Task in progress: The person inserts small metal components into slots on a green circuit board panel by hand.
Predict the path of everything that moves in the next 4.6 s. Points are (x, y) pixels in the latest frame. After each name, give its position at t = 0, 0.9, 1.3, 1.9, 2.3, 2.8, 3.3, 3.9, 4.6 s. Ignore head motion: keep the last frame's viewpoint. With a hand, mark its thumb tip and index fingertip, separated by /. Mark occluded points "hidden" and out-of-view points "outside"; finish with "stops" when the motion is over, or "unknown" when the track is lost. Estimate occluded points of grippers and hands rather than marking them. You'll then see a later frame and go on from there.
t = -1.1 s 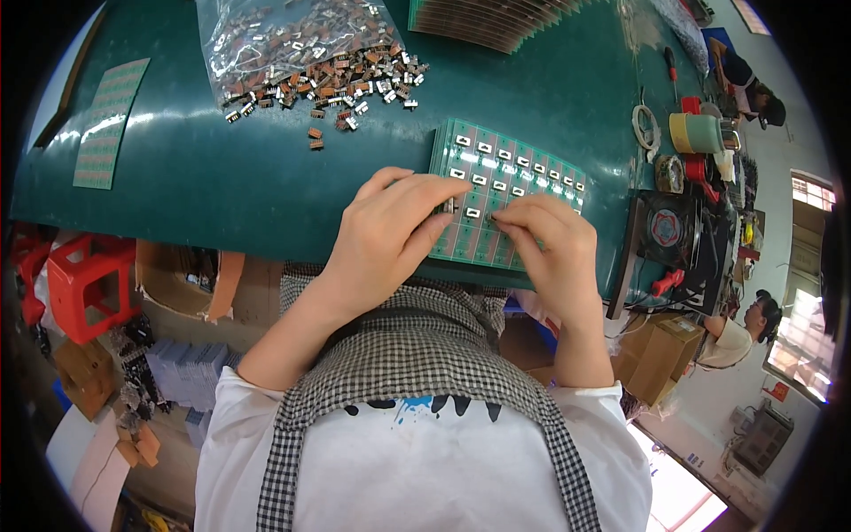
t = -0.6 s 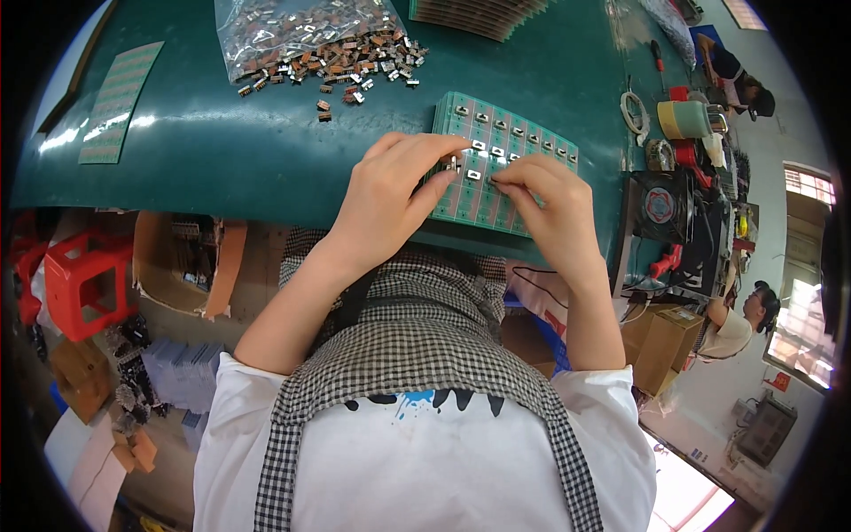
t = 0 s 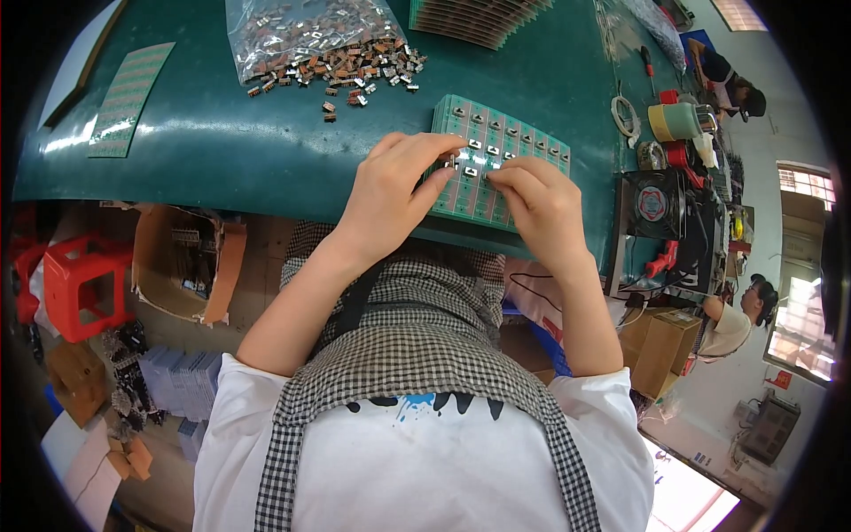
small metal slide switch: (487, 176) (499, 211) (504, 229) (497, 228) (487, 210) (485, 212) (484, 213) (493, 212) (491, 212)
left hand: (446, 173)/(457, 143) (451, 173)/(460, 149) (453, 188)/(464, 172) (478, 234)/(486, 218) (479, 219)/(475, 210) (468, 218)/(469, 209) (468, 219)/(470, 210) (478, 220)/(478, 211) (477, 222)/(475, 212)
right hand: (505, 187)/(498, 174) (510, 202)/(502, 184) (511, 243)/(509, 222) (495, 242)/(502, 221) (499, 214)/(492, 209) (490, 221)/(487, 211) (489, 224)/(485, 213) (506, 209)/(494, 214) (504, 209)/(490, 214)

